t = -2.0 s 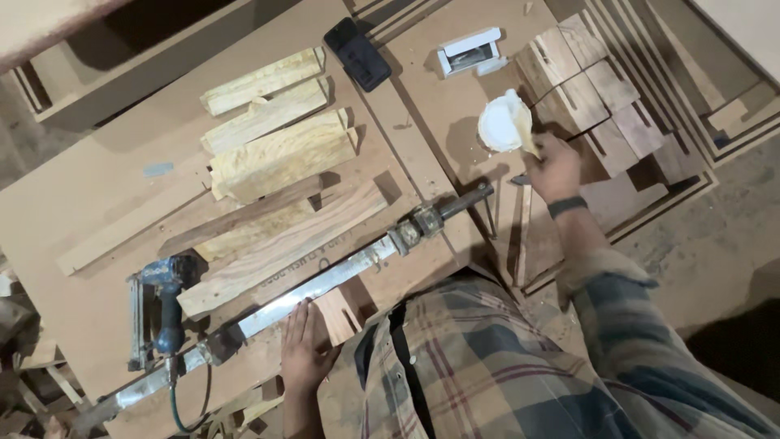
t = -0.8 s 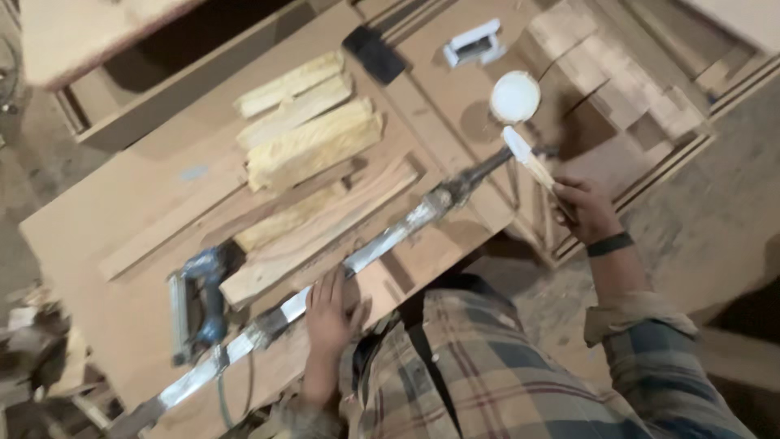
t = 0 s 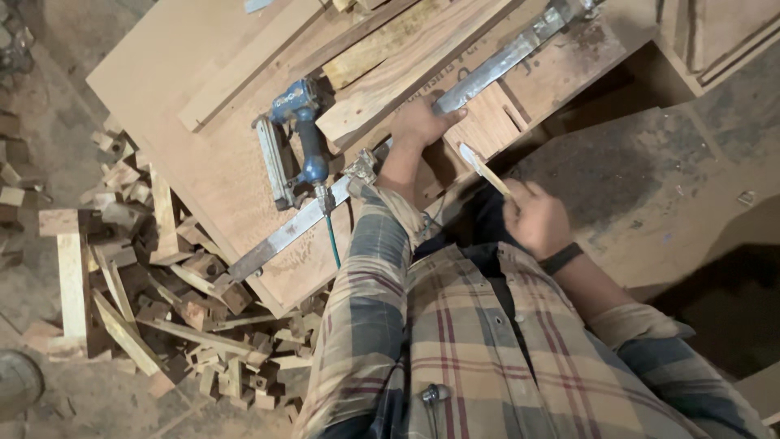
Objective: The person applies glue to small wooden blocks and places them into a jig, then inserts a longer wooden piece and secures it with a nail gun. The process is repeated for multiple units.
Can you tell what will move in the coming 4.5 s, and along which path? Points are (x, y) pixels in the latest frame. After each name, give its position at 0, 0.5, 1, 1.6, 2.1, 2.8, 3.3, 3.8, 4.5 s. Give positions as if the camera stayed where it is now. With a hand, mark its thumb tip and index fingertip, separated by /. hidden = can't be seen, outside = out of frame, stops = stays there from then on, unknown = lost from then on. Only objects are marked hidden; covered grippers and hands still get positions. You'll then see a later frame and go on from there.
flat wooden glue stick: (486, 173) (483, 178) (481, 173) (481, 177) (492, 205) (528, 148) (519, 155) (531, 128) outside
left hand: (466, 115)/(441, 93) (465, 115)/(442, 95) (465, 115)/(440, 94) (465, 115)/(441, 96) (464, 114)/(439, 96) (483, 115)/(451, 85) (462, 122)/(453, 81) (468, 117)/(447, 82) (490, 108)/(459, 91)
right hand: (506, 198)/(500, 178) (509, 214)/(501, 192) (501, 210)/(495, 180) (507, 220)/(499, 191) (503, 232)/(495, 211) (546, 180)/(544, 159) (535, 177)/(532, 171) (555, 153)/(538, 137) outside

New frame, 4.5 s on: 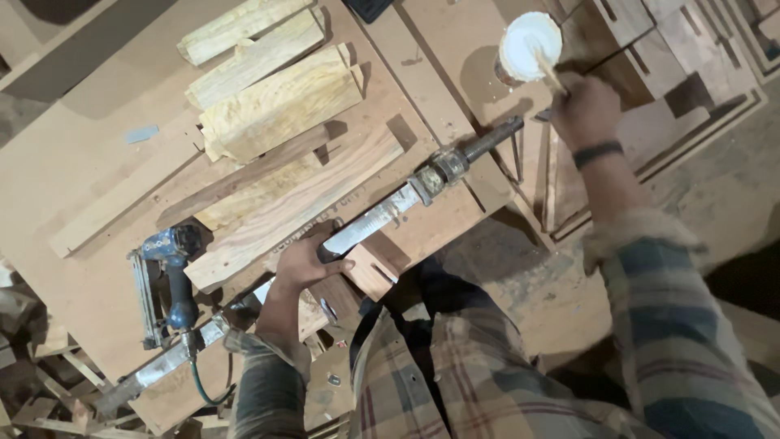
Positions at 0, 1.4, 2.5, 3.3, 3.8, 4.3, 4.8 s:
flat wooden glue stick: (548, 73) (433, 289) (410, 305) (416, 312) (403, 295) (397, 302) (527, 225)
left hand: (354, 266)/(336, 235) (355, 256)/(337, 217) (356, 263)/(343, 225) (358, 263)/(343, 221) (360, 261)/(346, 221) (358, 261)/(340, 225) (290, 311)/(290, 309)
right hand: (560, 91)/(559, 83) (458, 307)/(452, 295) (439, 324)/(435, 306) (445, 335)/(444, 318) (431, 313)/(428, 295) (432, 329)/(423, 311) (536, 251)/(536, 242)

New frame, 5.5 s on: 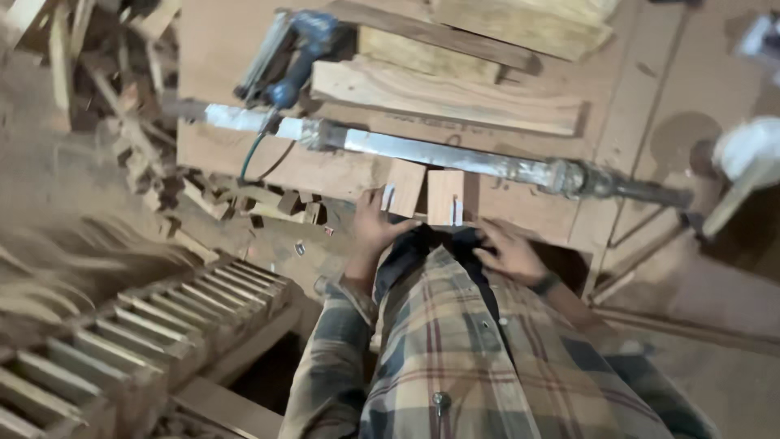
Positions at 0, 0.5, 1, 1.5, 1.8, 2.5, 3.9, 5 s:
slotted wooden block: (403, 188) (404, 182) (409, 184) (409, 184) (407, 182) (416, 178) (406, 191) (401, 216)
slotted wooden block: (446, 198) (446, 198) (446, 198) (446, 198) (446, 198) (446, 198) (446, 198) (489, 197)
yellowish wooden plank: (524, 17) (524, 17) outside (547, 142) (478, 248) (425, 224) (387, 234) (416, 189)
left hand: (417, 224)/(386, 188) (417, 210)/(389, 178) (396, 233)/(385, 194) (360, 229)/(361, 211) (395, 222)/(389, 189) (401, 216)/(393, 195) (423, 264)/(441, 226) (389, 218)/(383, 193)
right hand: (479, 251)/(481, 221) (505, 121)/(508, 102) (553, 36)/outside (507, 177)/(509, 156) (442, 226)/(462, 205) (395, 202)/(402, 190) (324, 250)/(335, 253) (469, 220)/(509, 174)

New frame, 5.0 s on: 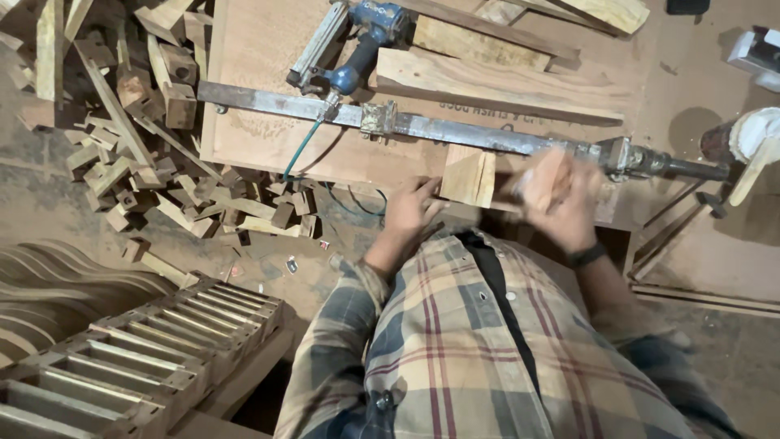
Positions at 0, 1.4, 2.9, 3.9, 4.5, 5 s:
slotted wooden block: (461, 201) (466, 192) hidden hidden hidden (470, 177)
slotted wooden block: (547, 179) (560, 137) (537, 157) hidden hidden (697, 226)
yellowish wooden plank: (469, 177) (478, 171) (497, 172) hidden (503, 186) (556, 211)
left hand: (445, 205)/(438, 180) (446, 199)/(443, 191) (508, 206)/(504, 140) (504, 205)/(506, 162) (512, 204)/(514, 152) (463, 188)/(460, 188)
right hand: (526, 203)/(569, 155) (572, 137)/(588, 99) (524, 200)/(525, 112) (484, 182)/(503, 146) (487, 159)/(487, 109) (698, 194)/(742, 147)

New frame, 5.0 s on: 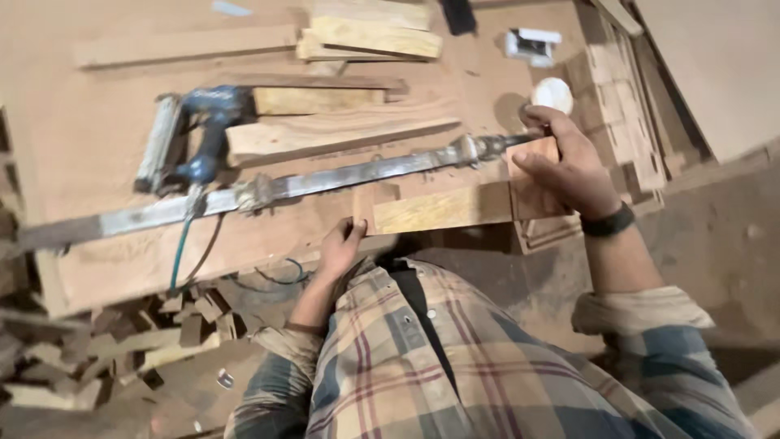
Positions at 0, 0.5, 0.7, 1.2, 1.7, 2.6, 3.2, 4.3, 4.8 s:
slotted wooden block: (362, 210) (319, 219) (284, 228) (275, 230) (267, 232) (280, 222) (280, 220) (284, 228) (287, 228)
slotted wooden block: (536, 178) (485, 227) (436, 205) (424, 203) (424, 203) (435, 200) (436, 198) (439, 198) (438, 205)
yellowish wooden plank: (441, 209) (401, 236) (367, 229) (375, 223) (341, 232) (366, 225) stops
wooden-handled hammer: (537, 190) (537, 190) (537, 190) (543, 190) (529, 232) (473, 229) (526, 216) (522, 231) (537, 219)
left hand: (360, 222)/(358, 222) (320, 236)/(300, 251) (294, 244)/(270, 262) (366, 240)/(352, 194) (296, 234)/(264, 245) (310, 231)/(292, 254) (310, 229)/(295, 253) (307, 260)/(260, 227) (305, 253)/(275, 239)
right hand: (524, 156)/(533, 113) (497, 204)/(490, 197) (460, 178)/(455, 178) (549, 210)/(533, 214) (504, 266)/(500, 266) (476, 256)/(475, 239) (484, 247)/(486, 234) (522, 228)/(532, 223) (440, 218)/(451, 203)

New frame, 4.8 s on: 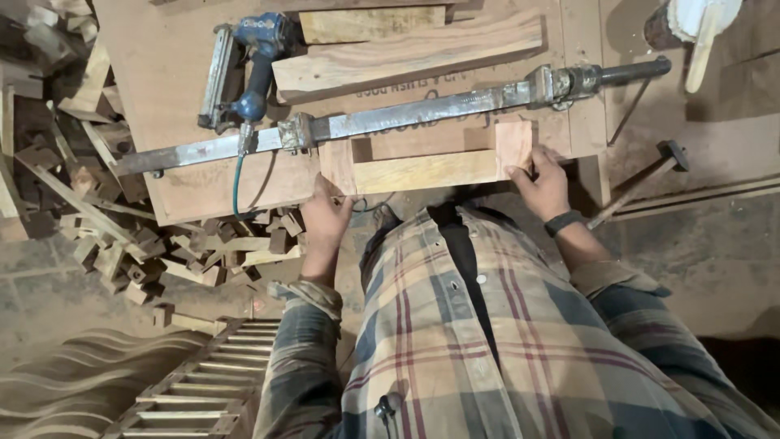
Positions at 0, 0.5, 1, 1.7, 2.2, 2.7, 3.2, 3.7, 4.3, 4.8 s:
slotted wooden block: (338, 167) (348, 162) (351, 175) (346, 173) (342, 163) (331, 141) (326, 148) (322, 147) (312, 148) (324, 127)
slotted wooden block: (514, 149) (526, 142) (538, 137) (534, 139) (534, 134) (542, 111) (528, 135) (517, 116) (496, 140) (506, 104)
yellowish wooden plank: (425, 171) (438, 167) (440, 170) (436, 171) (439, 162) (437, 141) (425, 157) (420, 148) (401, 163) (419, 129)
left hand: (356, 194)/(328, 177) (365, 182)/(341, 167) (357, 188)/(332, 170) (344, 185)/(334, 170) (348, 184)/(333, 174) (339, 172)/(317, 154) (329, 187)/(311, 172) (325, 191)/(296, 172) (300, 201)/(273, 184) (330, 170)/(288, 121)
right hand: (510, 167)/(527, 149) (521, 166)/(526, 146) (538, 145)/(546, 129) (516, 166)/(542, 135) (519, 155)/(549, 160) (525, 135)/(560, 134) (508, 165)/(547, 123) (514, 154)/(556, 109) (512, 171)/(539, 128) (522, 135)/(526, 89)

